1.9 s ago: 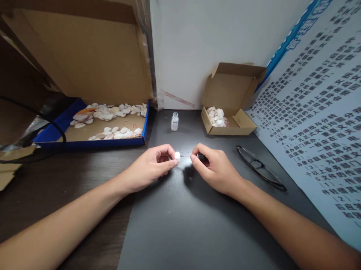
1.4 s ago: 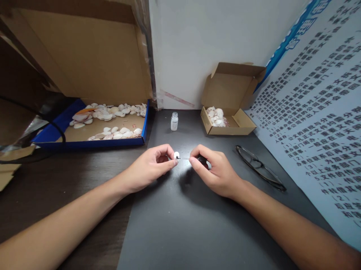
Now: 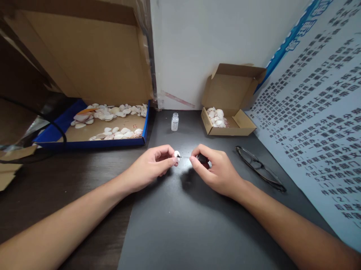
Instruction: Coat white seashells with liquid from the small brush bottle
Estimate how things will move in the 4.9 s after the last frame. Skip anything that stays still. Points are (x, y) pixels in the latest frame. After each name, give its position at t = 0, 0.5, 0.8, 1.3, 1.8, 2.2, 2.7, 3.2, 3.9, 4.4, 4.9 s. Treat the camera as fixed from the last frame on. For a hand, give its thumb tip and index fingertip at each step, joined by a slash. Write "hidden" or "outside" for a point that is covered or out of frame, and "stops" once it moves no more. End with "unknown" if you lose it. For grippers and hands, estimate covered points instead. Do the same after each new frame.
right hand: (191, 160)/(193, 164) (192, 159)/(194, 163) (191, 157)/(194, 161) (192, 157)/(192, 159) (188, 161)/(186, 160) (193, 159)/(190, 160) stops

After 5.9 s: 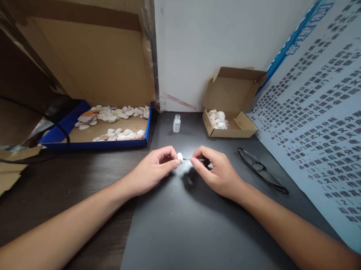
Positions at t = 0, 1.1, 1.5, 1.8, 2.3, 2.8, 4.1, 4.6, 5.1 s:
black bottle cap with brush: (202, 160) (202, 161) (201, 164) (201, 161) (202, 161) (205, 130) (187, 109) (184, 108) (183, 112)
right hand: (192, 160)/(194, 165) (193, 161)/(194, 166) (192, 163)/(193, 168) (192, 160)/(194, 165) (193, 160)/(195, 165) (199, 130)/(201, 135) (182, 117)/(187, 112) (178, 120)/(183, 112) (179, 119)/(183, 112)

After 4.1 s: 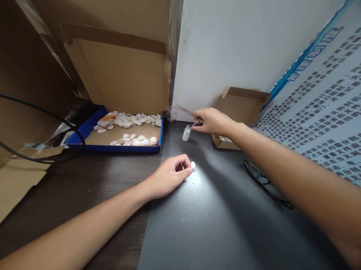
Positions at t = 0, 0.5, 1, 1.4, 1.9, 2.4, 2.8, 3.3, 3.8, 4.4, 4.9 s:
black bottle cap with brush: (199, 121) (196, 120) (195, 123) (196, 122) (211, 148) (213, 165) (213, 164) (216, 164) stops
left hand: (195, 169)/(188, 174) (196, 169)/(188, 174) (195, 169)/(187, 174) (196, 169)/(188, 175) (192, 163)/(184, 167) (195, 165)/(189, 170) (196, 166)/(188, 171) (197, 166)/(188, 172) (197, 165)/(189, 171) stops
right hand: (194, 128)/(199, 124) (190, 130)/(195, 124) (191, 129)/(195, 124) (192, 127)/(198, 122) (201, 152)/(209, 153) (204, 169)/(210, 170) (205, 168)/(210, 168) (213, 162)/(212, 169) (212, 163)/(211, 169) stops

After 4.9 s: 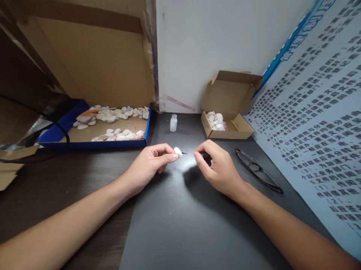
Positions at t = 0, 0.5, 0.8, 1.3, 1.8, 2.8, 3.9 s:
black bottle cap with brush: (204, 155) (202, 159) (202, 160) (202, 160) (203, 159) (203, 158) (199, 164)
right hand: (197, 155)/(198, 160) (195, 158)/(196, 163) (195, 159)/(197, 165) (196, 158)/(197, 163) (195, 158)/(196, 164) (195, 157)/(197, 163) (190, 162)/(193, 168)

